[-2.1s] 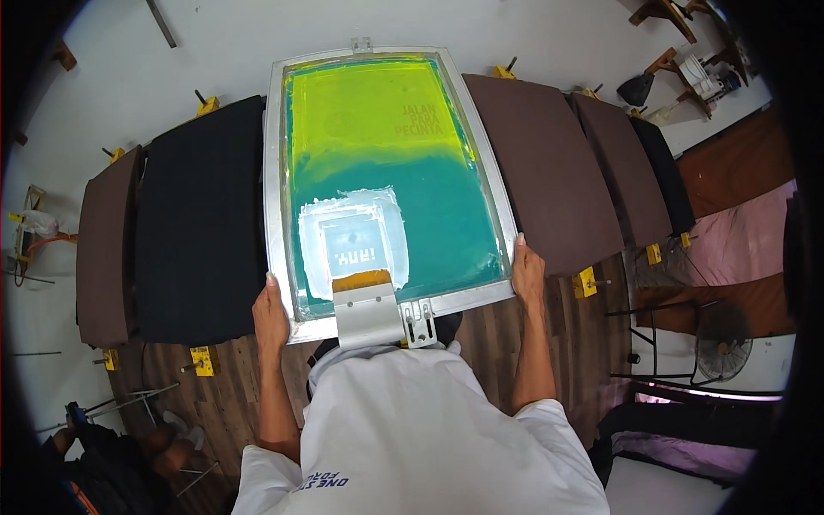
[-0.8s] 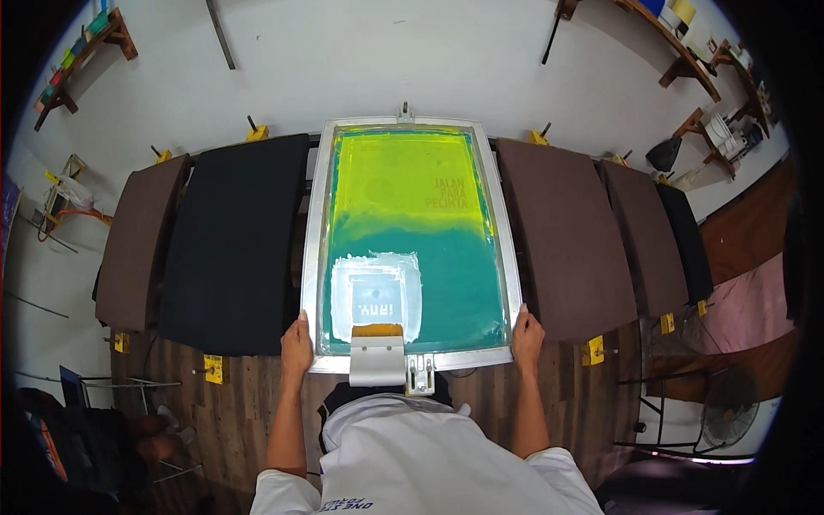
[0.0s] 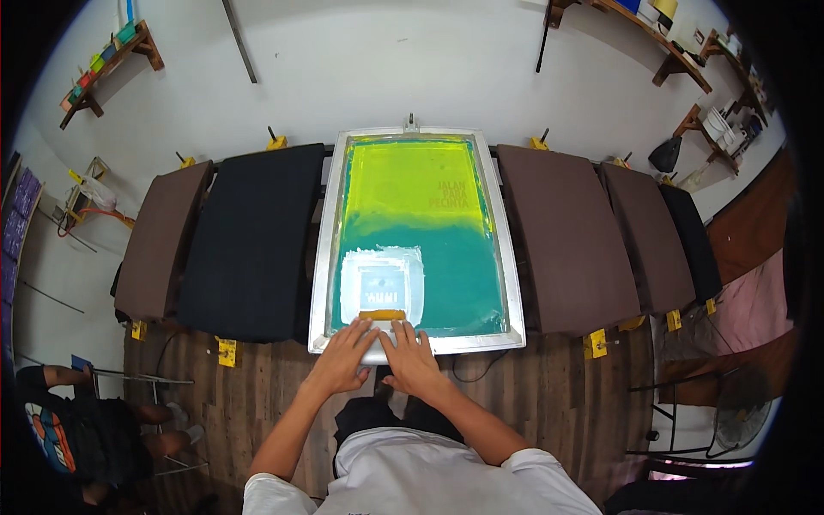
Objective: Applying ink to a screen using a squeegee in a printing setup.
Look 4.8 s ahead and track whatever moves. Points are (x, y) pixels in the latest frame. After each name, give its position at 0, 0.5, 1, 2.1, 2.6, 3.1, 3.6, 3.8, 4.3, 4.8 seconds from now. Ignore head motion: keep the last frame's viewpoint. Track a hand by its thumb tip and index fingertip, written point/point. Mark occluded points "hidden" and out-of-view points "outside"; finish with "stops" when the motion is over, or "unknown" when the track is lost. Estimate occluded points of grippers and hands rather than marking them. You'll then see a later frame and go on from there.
metal-handled squeegee with yellow blade: (380, 336) (387, 330) (392, 311) (377, 284) (387, 323) (383, 322) (385, 308) (386, 319) (398, 280) (394, 333)
left hand: (365, 372)/(377, 330) (363, 335)/(378, 318) (362, 320)/(380, 300) (350, 285)/(369, 272) (356, 331)/(377, 315) (351, 336)/(372, 310) (364, 314)/(378, 294) (365, 323)/(382, 303) (372, 281)/(389, 268) (366, 334)/(383, 314)
right hand: (391, 365)/(384, 332) (400, 332)/(393, 318) (396, 321)/(391, 302) (389, 287)/(382, 273) (400, 326)/(387, 314) (388, 329)/(383, 311) (400, 329)/(385, 299) (403, 338)/(388, 306) (409, 282)/(400, 268) (407, 333)/(395, 315)

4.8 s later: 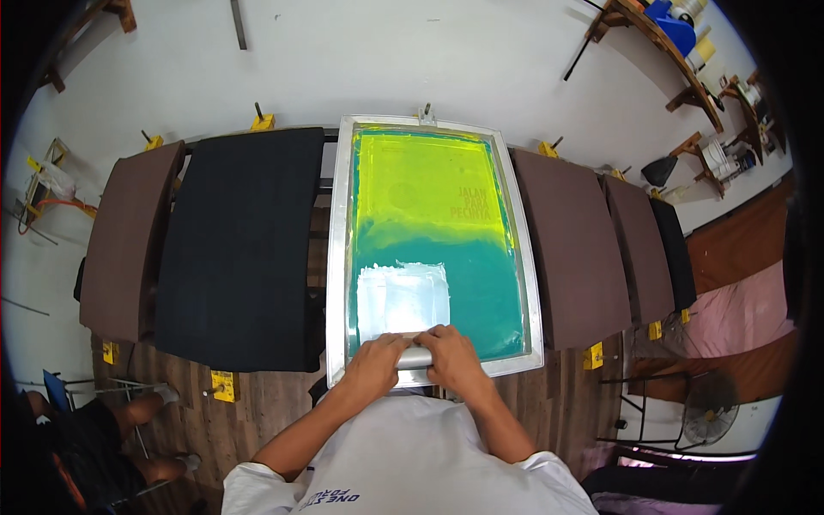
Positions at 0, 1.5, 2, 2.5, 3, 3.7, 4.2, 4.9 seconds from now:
metal-handled squeegee with yellow blade: (413, 354) (420, 311) (420, 331) (418, 360) (417, 339) (411, 341) (410, 307) (412, 315)
left hand: (391, 362)/(408, 340) (397, 315)/(411, 298) (393, 339)/(408, 319) (390, 369)/(405, 350) (391, 354)/(408, 332) (382, 358)/(401, 332) (386, 313)/(403, 298) (389, 322)/(404, 304)
right hand: (434, 358)/(421, 339) (440, 322)/(424, 297) (439, 341)/(419, 317) (438, 373)/(417, 346) (436, 358)/(421, 328) (430, 356)/(416, 331) (431, 314)/(416, 296) (432, 323)/(417, 302)

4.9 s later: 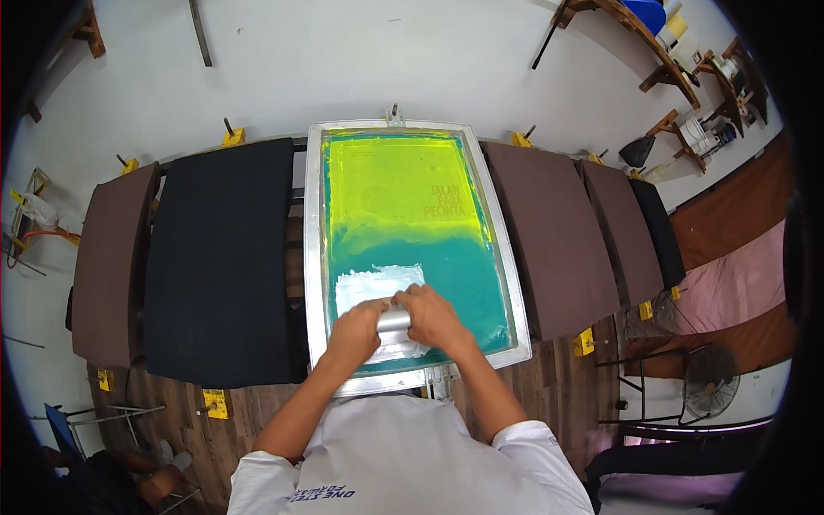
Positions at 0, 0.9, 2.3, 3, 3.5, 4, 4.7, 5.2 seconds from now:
metal-handled squeegee with yellow blade: (393, 319) (394, 368) (381, 361) (388, 335) (383, 299) (392, 363) (396, 365) (395, 351)
left hand: (370, 328)/(384, 309) (372, 380)/(385, 359) (366, 380)/(378, 349) (364, 352)/(380, 323) (366, 308)/(381, 293) (372, 375)/(386, 352) (377, 381)/(390, 357) (371, 365)/(386, 340)
right hand: (414, 325)/(397, 305) (416, 377)/(399, 353) (403, 368)/(389, 348) (409, 347)/(392, 325) (398, 303)/(389, 287) (410, 369)/(398, 349) (416, 374)/(401, 356) (417, 362)/(402, 341)

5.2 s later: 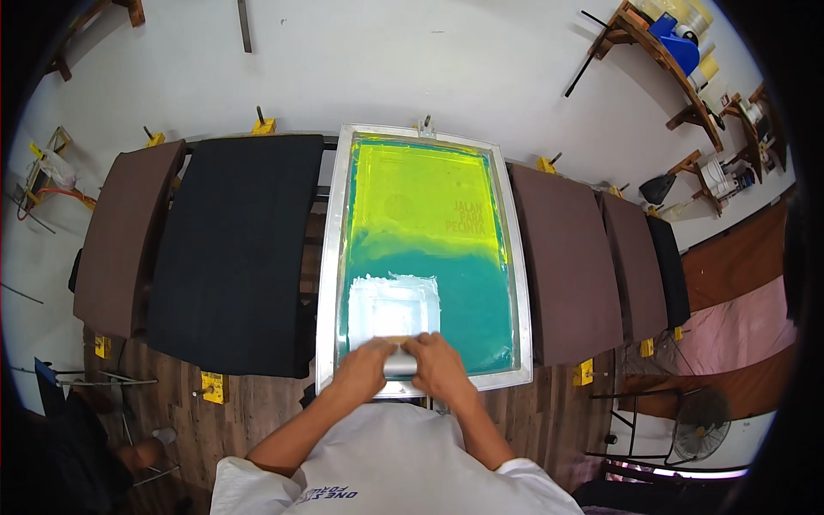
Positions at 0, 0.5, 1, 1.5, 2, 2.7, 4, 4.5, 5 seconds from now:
metal-handled squeegee with yellow blade: (400, 359) (397, 334) (397, 329) (398, 331) (396, 368) (395, 355) (396, 344) (383, 336) (393, 329)
left hand: (375, 370)/(393, 348) (374, 345)/(393, 325) (376, 337)/(394, 317) (373, 339)/(394, 315) (373, 376)/(393, 363) (372, 366)/(393, 352) (366, 359)/(395, 334) (362, 349)/(382, 325) (365, 341)/(392, 315)
right hand: (420, 372)/(408, 350) (416, 347)/(405, 327) (418, 343)/(404, 322) (415, 337)/(405, 320) (418, 377)/(406, 362) (419, 365)/(404, 350) (405, 356)/(404, 338) (405, 353)/(391, 328) (416, 346)/(403, 321)

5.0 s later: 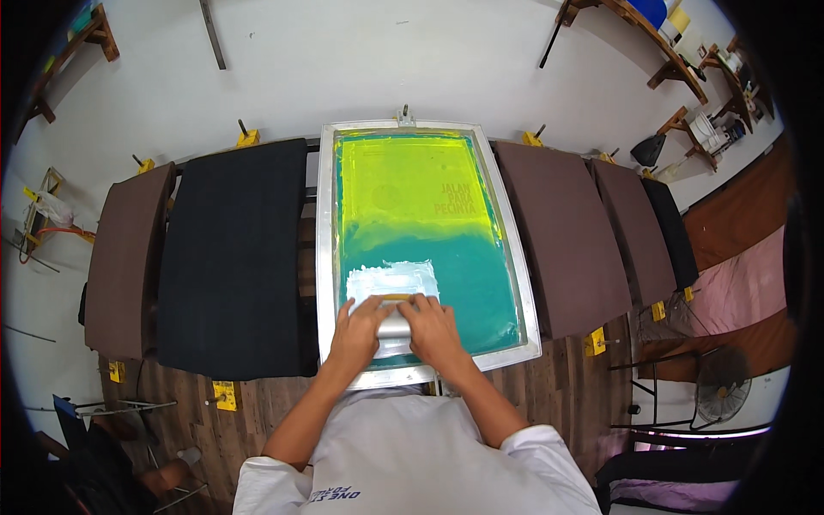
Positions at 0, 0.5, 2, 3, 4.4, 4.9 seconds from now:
metal-handled squeegee with yellow blade: (394, 318) (400, 339) (405, 315) (405, 359) (400, 331) (404, 361)
left hand: (367, 332)/(391, 304) (376, 355)/(396, 327) (379, 315)/(405, 309) (382, 373)/(400, 345) (380, 343)/(392, 315) (382, 376)/(399, 347)
right hand: (418, 332)/(402, 309) (425, 350)/(409, 330) (423, 332)/(417, 312) (433, 370)/(412, 349) (423, 338)/(407, 320) (429, 370)/(409, 347)

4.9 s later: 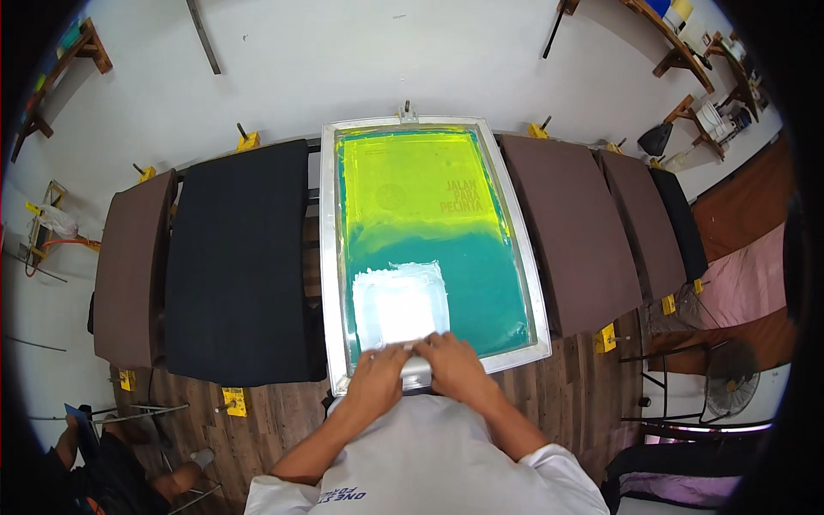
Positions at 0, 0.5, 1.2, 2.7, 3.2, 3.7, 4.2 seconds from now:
metal-handled squeegee with yellow blade: (413, 363) (410, 367) (409, 346) (413, 318) (414, 296) (408, 303) (412, 337)
left hand: (391, 378)/(408, 349) (388, 388)/(405, 360) (386, 362)/(401, 337) (394, 335)/(405, 314) (396, 308)/(404, 293) (385, 310)/(402, 291) (388, 350)/(402, 326)
right hand: (438, 371)/(419, 349) (436, 381)/(416, 359) (434, 355)/(415, 335) (437, 333)/(415, 307) (434, 303)/(417, 287) (428, 309)/(414, 292) (433, 349)/(419, 326)

